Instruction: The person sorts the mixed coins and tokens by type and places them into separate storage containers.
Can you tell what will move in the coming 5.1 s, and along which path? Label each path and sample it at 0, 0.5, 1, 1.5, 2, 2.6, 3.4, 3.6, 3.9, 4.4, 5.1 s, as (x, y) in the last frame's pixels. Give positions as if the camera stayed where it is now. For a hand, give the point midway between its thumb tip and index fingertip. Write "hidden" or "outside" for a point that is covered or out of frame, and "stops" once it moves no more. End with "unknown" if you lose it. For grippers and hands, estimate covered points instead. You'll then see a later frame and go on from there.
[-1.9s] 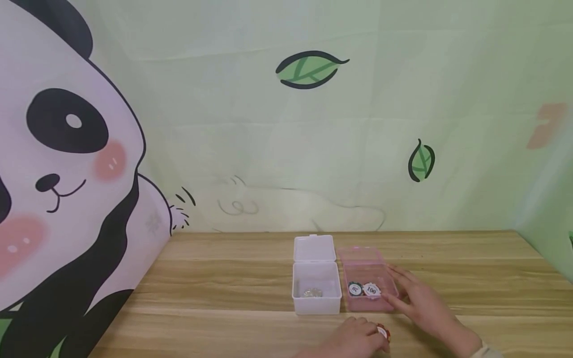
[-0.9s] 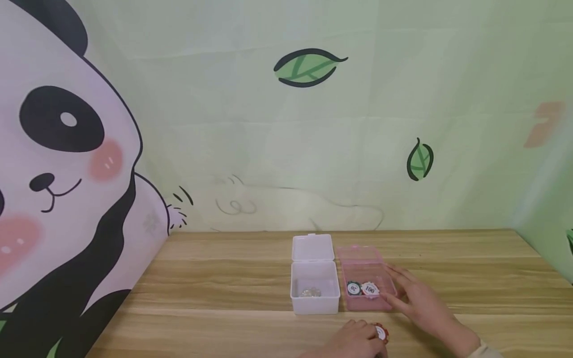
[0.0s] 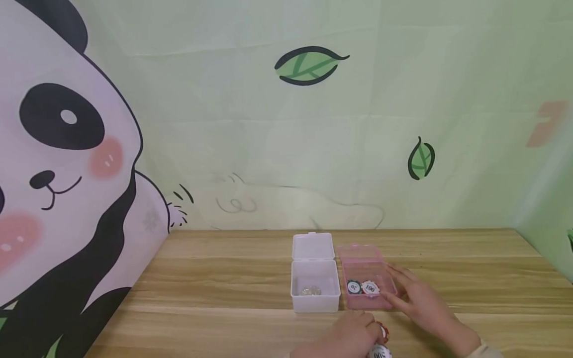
purple and white 500 poker chip: (381, 353) (375, 334) (372, 313) (369, 298) (367, 287) (364, 280) (361, 285) stops
left hand: (368, 335) (366, 322) (363, 301) (358, 288) (356, 278) (353, 272) (351, 273) (352, 272) (354, 270) (358, 271) (370, 283)

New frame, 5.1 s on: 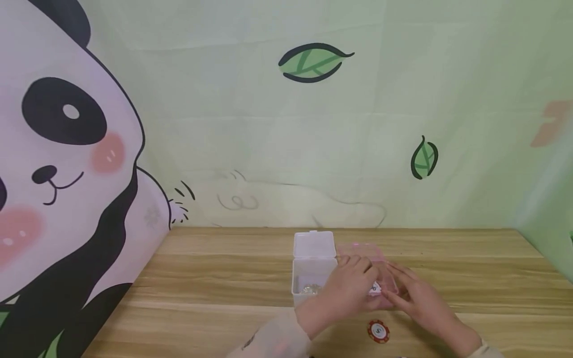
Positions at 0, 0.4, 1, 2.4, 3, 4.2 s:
left hand: (372, 282) (371, 297) (381, 328) (395, 348) stops

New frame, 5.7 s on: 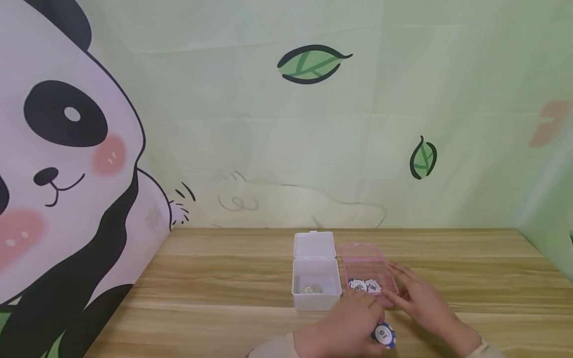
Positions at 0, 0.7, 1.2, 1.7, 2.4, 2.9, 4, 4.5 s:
blue and white poker chip: (384, 335) (372, 308) (369, 291) (364, 281) (367, 279) (369, 284) stops
left hand: (372, 322) (361, 296) (357, 283) (354, 273) (356, 272) (356, 270) (358, 275) (367, 284)

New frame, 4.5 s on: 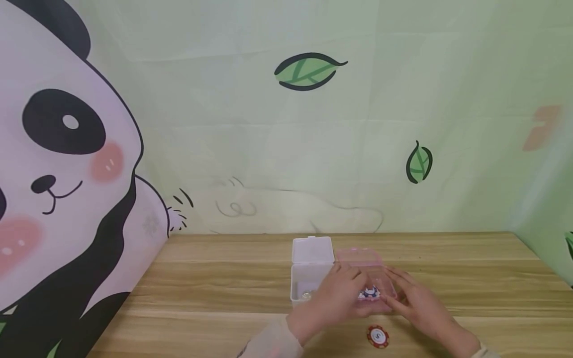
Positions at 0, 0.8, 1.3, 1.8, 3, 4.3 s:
left hand: (365, 289) (367, 312) (370, 322) (368, 323) (369, 329) (367, 315)

